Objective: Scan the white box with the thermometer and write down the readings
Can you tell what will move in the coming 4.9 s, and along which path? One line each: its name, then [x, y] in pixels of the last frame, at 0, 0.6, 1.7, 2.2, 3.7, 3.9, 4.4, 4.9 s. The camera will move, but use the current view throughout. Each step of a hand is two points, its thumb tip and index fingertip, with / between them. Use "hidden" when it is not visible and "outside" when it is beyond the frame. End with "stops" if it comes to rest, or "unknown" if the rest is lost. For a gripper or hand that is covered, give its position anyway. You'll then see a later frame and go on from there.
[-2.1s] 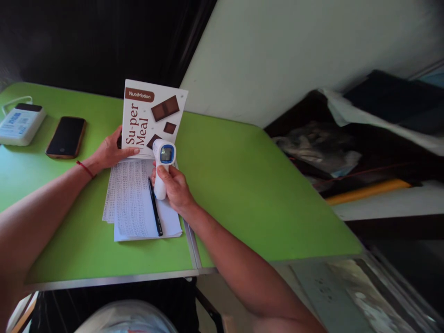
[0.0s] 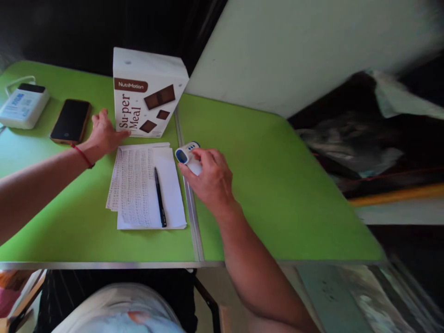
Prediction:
black pen: [160, 197] [186, 179] [192, 184] stops
left hand: [128, 135]/[114, 119] [152, 229]/[150, 202] [152, 213]/[152, 203] [148, 224]/[151, 196] stops
right hand: [177, 166]/[186, 157] [187, 166]/[176, 161] [161, 178]/[165, 184] stops

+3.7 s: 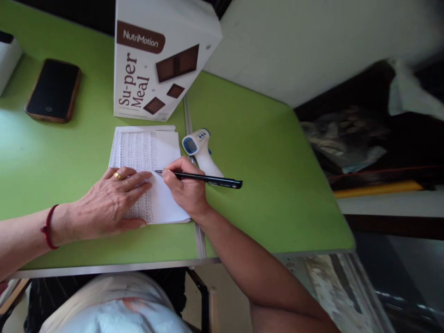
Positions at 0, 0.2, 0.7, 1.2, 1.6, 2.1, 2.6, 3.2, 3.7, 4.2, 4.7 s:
black pen: [199, 178] [199, 178] [198, 178] [199, 177] [206, 176] [199, 176] [199, 177] [196, 177] [201, 178] [176, 180] [174, 189]
right hand: [164, 169]/[167, 178] [164, 168]/[167, 176] [165, 168]/[168, 176] [166, 167]/[168, 177] [171, 166]/[173, 175] [165, 167]/[167, 175] [166, 168]/[168, 175] [163, 168]/[165, 175] [167, 166]/[169, 172] [179, 162]/[162, 158] [181, 160]/[194, 147]

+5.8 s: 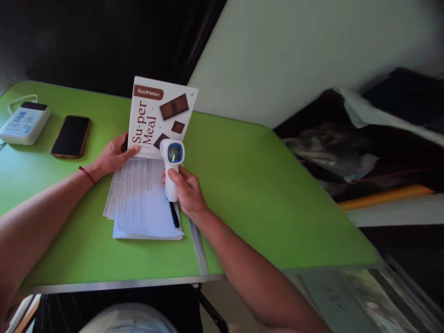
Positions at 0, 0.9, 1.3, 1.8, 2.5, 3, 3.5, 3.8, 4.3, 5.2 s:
white and blue infrared thermometer: [172, 166] [172, 163] [172, 163] [177, 164] [178, 165] [184, 162] [189, 166] [189, 168] [185, 172] [185, 172]
black pen: [173, 210] [173, 210] [173, 210] [173, 210] [173, 210] [173, 210] [173, 210] [173, 210] [183, 190] [185, 190]
left hand: [142, 147]/[140, 142] [142, 146]/[140, 143] [142, 147]/[139, 142] [141, 148]/[139, 143] [140, 150]/[137, 139] [126, 145]/[123, 132] [122, 145]/[122, 135] [119, 143]/[123, 137] [132, 173]/[133, 171] [153, 236]/[163, 226]
right hand: [167, 169]/[165, 175] [168, 166]/[166, 178] [166, 167]/[166, 179] [167, 172]/[168, 177] [168, 170]/[170, 178] [176, 165]/[174, 168] [183, 176]/[188, 173] [176, 177]/[182, 169] [178, 177]/[167, 169] [162, 189]/[165, 192]

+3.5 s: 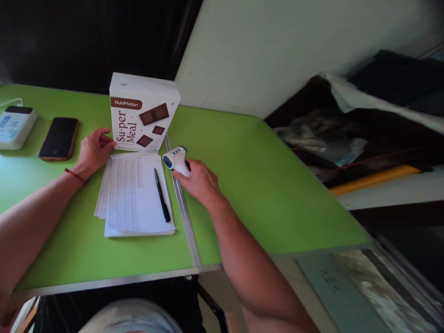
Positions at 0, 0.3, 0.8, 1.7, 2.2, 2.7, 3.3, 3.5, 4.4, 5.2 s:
white and blue infrared thermometer: [179, 162] [177, 164] [171, 168] stops
black pen: [162, 195] [162, 195] [170, 186] [184, 187] [179, 190] stops
left hand: [113, 145]/[112, 135] [110, 144]/[113, 137] [123, 173]/[124, 170] [147, 233]/[157, 223] [148, 230]/[153, 224] [149, 230]/[154, 222] [148, 229]/[153, 221] [148, 229]/[153, 222] stops
right hand: [175, 172]/[181, 169] [168, 173]/[174, 165] [169, 174]/[158, 167] [153, 186]/[156, 190] [149, 187]/[154, 194] stops

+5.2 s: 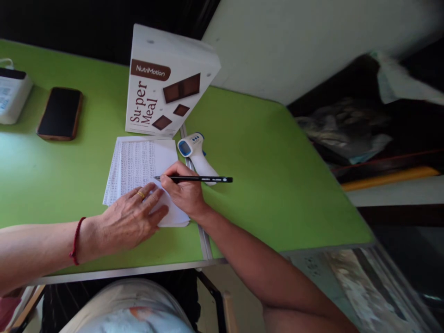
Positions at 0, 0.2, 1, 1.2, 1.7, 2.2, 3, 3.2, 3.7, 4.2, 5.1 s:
white NutriMotion Super Meal box: [166, 82] [166, 82] [166, 82] [166, 82] [166, 82] [166, 82] [155, 90] [155, 88] [154, 86] [155, 90] [156, 90]
white and blue infrared thermometer: [196, 155] [196, 155] [196, 155] [196, 155] [196, 155] [196, 155] [187, 148] [185, 143] [169, 136] [166, 144] [167, 142]
black pen: [194, 179] [194, 179] [196, 176] [197, 177] [195, 177] [199, 180] [163, 195] stops
left hand: [157, 221]/[161, 209] [156, 221]/[161, 209] [155, 222]/[161, 209] [156, 221]/[160, 209] [156, 219]/[161, 209] [156, 220]/[161, 209] [135, 126]/[129, 97] [141, 119]/[136, 99] [138, 109]/[135, 103] [138, 121]/[133, 106] [138, 120]/[133, 111]
right hand: [162, 175]/[167, 183] [162, 175]/[167, 182] [164, 174]/[169, 181] [164, 174]/[168, 181] [163, 174]/[167, 182] [167, 170]/[166, 174] [180, 159]/[190, 150] [179, 153]/[181, 153] [160, 133]/[162, 144] [161, 145]/[159, 150] [159, 148]/[158, 158]

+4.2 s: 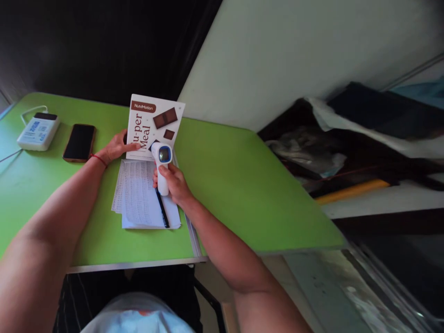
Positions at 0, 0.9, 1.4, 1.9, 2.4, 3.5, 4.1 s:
right hand: [159, 166]/[158, 169] [158, 168]/[157, 176] [159, 170]/[156, 178] [159, 171]/[156, 178] [159, 172]/[156, 178] [158, 173]/[156, 182] [157, 173]/[155, 182]

